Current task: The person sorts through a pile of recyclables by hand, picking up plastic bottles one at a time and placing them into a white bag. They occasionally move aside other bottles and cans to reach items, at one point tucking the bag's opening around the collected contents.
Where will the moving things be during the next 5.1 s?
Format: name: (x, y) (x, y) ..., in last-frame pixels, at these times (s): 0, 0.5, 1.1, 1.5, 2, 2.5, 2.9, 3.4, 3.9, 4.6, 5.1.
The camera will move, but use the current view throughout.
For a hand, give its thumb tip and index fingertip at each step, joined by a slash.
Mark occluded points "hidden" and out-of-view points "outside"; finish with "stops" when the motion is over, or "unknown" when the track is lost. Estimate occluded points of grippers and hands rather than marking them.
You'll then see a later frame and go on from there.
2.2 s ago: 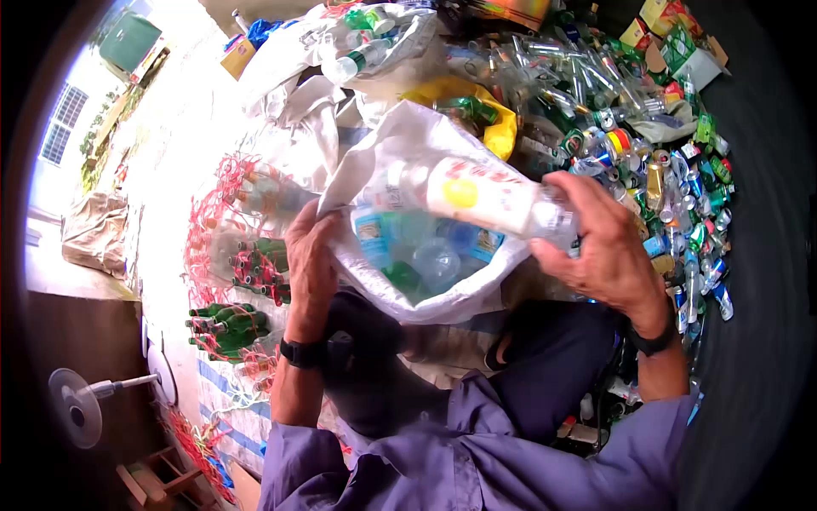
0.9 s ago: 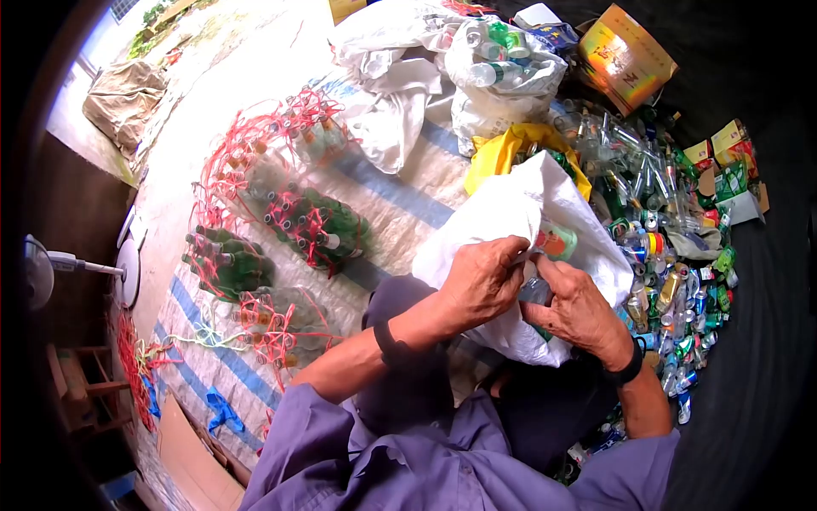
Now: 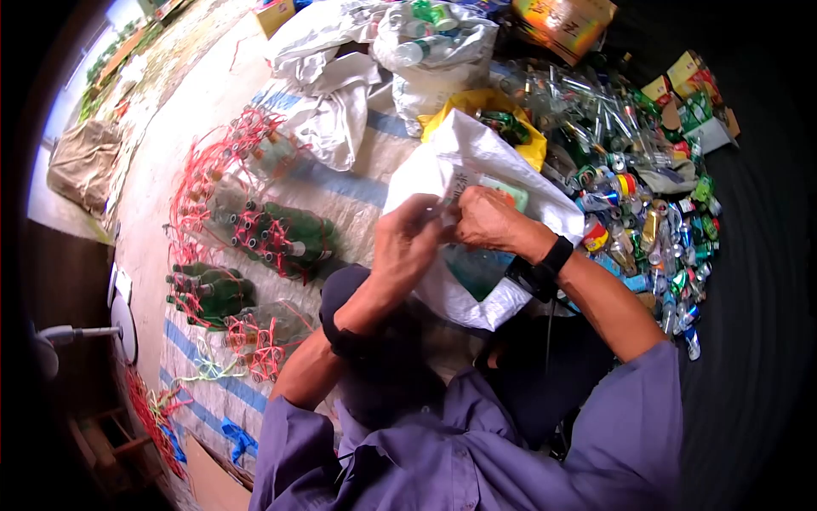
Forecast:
white woven sack: (483, 220) (478, 232) (489, 251) (495, 259) (481, 255) (478, 254) (488, 245) (481, 231) (475, 231) (480, 223) (475, 230)
large clear bottle with dark blue label: hidden hidden hidden (541, 376) (539, 376) (556, 372) (634, 321) (651, 203) (500, 192) (485, 203) (485, 203)
left hand: (436, 219)/(441, 204) (431, 219)/(435, 206) (424, 205)/(422, 191) (453, 215)/(444, 197) (449, 206)/(439, 191) (445, 209)/(435, 195) (429, 204)/(423, 189) (424, 206)/(424, 195) (406, 201)/(407, 188) (412, 206)/(411, 193) (480, 200)/(481, 138)
right hand: (449, 226)/(465, 218) (456, 245)/(454, 233) (647, 294)/(647, 290) (541, 390)/(542, 393) (533, 367)/(526, 373) (557, 367)/(553, 371) (636, 324)/(634, 322) (662, 223)/(657, 194) (502, 218)/(514, 171) (546, 203)/(572, 178) (541, 235)/(530, 222)

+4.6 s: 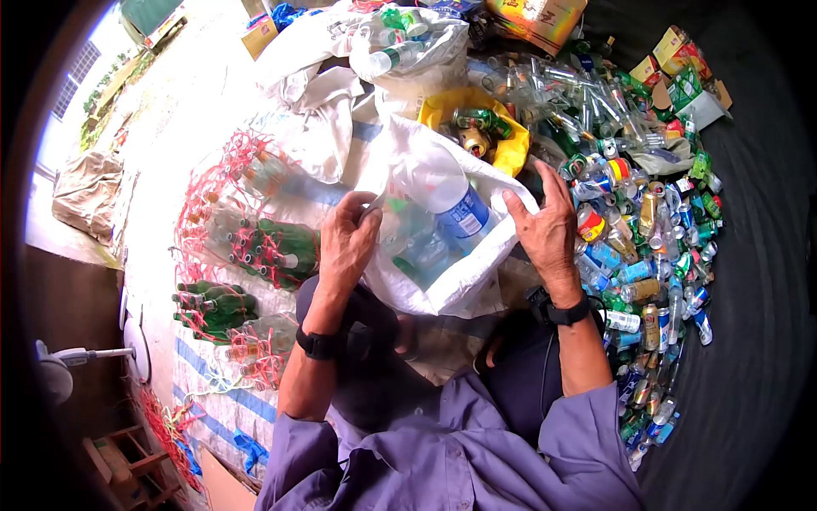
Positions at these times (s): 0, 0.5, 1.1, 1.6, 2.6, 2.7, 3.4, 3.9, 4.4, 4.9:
white woven sack: (444, 220) (447, 228) (459, 235) (465, 236) (470, 234) (469, 234) (459, 242) (450, 238) (458, 242) (457, 230)
large clear bottle with dark blue label: (449, 198) (449, 198) (464, 221) (496, 235) (523, 243) (525, 243) (522, 251) (537, 254) (567, 262) (567, 262)
left hand: (375, 209)/(374, 197) (438, 197)/(431, 135) (444, 225)/(451, 161) (459, 248)/(482, 192) (480, 270)/(487, 227) (475, 271)/(486, 232) (433, 260)/(463, 211) (445, 238)/(480, 212) (474, 193)/(489, 189) (536, 222)/(510, 217)
right hand: (507, 192)/(535, 163) (515, 226)/(505, 215) (526, 210)/(515, 209) (526, 210)/(514, 205) (531, 203)/(514, 203) (529, 205)/(513, 204) (500, 239)/(499, 241) (498, 239)/(497, 235) (510, 233)/(504, 242) (510, 240)/(509, 235)

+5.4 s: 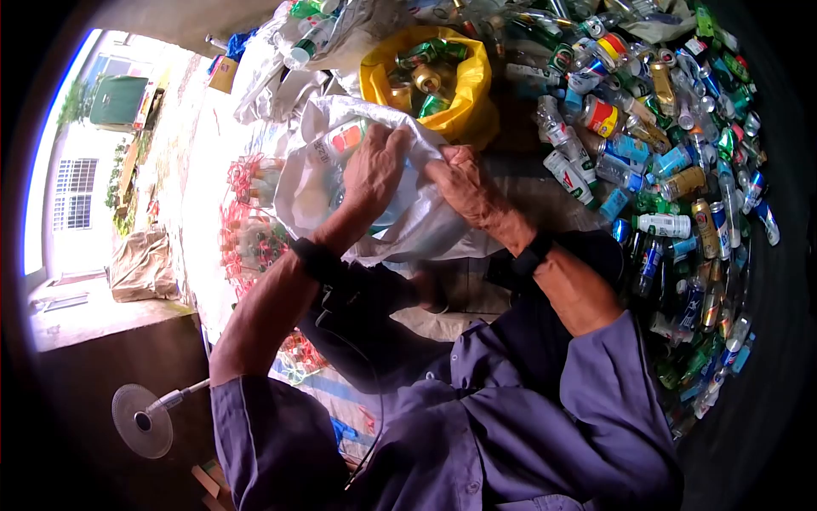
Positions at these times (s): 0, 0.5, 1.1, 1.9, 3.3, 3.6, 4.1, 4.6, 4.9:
white woven sack: (373, 185) (368, 190) (367, 194) (373, 161) (372, 200) (391, 162) (379, 157) (391, 159) (407, 167)
left hand: (406, 131)/(393, 137) (400, 168)/(389, 146) (316, 255)/(320, 230) (270, 160)/(281, 161) (281, 206)/(289, 213) (299, 192)/(298, 181) (311, 179)/(308, 166) (301, 180)/(306, 164) (312, 182)/(307, 164)
right hand: (431, 170)/(423, 173) (432, 165)/(430, 164) (431, 153)/(421, 147) (465, 128)/(455, 127) (408, 200)/(412, 192) (486, 101)/(476, 80) (408, 177)/(442, 123) (495, 135)/(501, 110) (663, 231)/(656, 227)

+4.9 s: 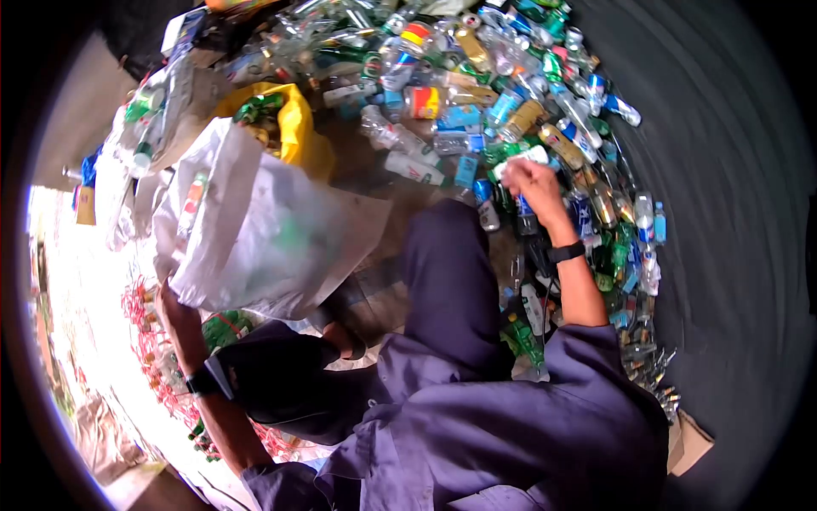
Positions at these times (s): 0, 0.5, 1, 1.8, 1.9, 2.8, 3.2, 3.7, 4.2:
white woven sack: (262, 227) (268, 243) (275, 248) (268, 228) (260, 226) (216, 250) (215, 256) (220, 259) (265, 251)
clear unlabeled plastic bottle: (516, 268) (516, 268) (516, 275) hidden hidden (287, 98) (229, 198) hidden hidden
left hand: (188, 278)/(178, 263) (191, 299)/(176, 283) (197, 307)/(174, 286) (198, 307)/(179, 279) (201, 305)/(181, 279) (179, 299)/(177, 283) (187, 299)/(186, 291) (174, 300)/(176, 287) (181, 295)/(181, 285)
right hand: (510, 164)/(504, 165) (497, 312)/(499, 318) (501, 309)/(501, 314) (496, 266)/(507, 262) (496, 262)/(503, 258) (254, 107)/(268, 72) (237, 209)/(219, 180) (195, 203)/(190, 184) (484, 223)/(488, 221)

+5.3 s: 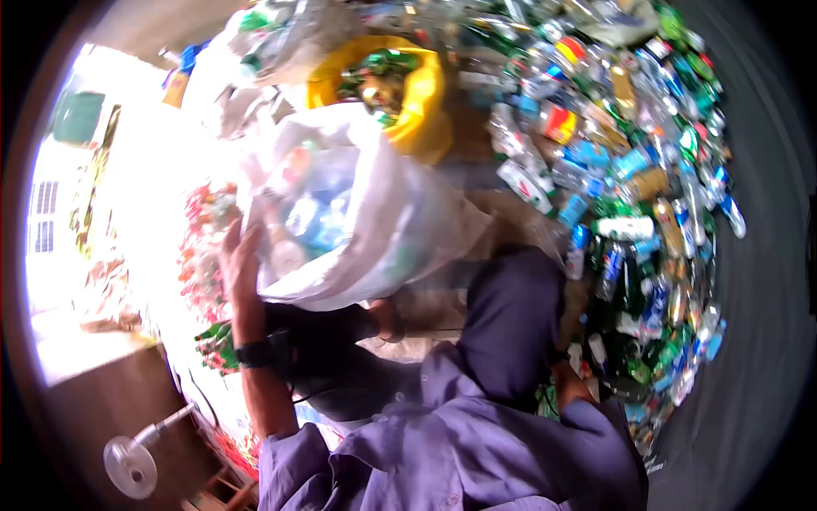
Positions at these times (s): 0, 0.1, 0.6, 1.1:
white woven sack: (357, 211) (342, 208) (305, 214) (286, 235)
small bottle with light blue label: hidden hidden (585, 204) (208, 230)
left hand: (255, 223)/(258, 212) (247, 225)/(250, 212) (229, 244)/(236, 236) (229, 255)/(234, 244)
right hand: (542, 318)/(549, 319) (555, 304)/(561, 302) (603, 204)/(609, 189) (225, 248)/(206, 164)

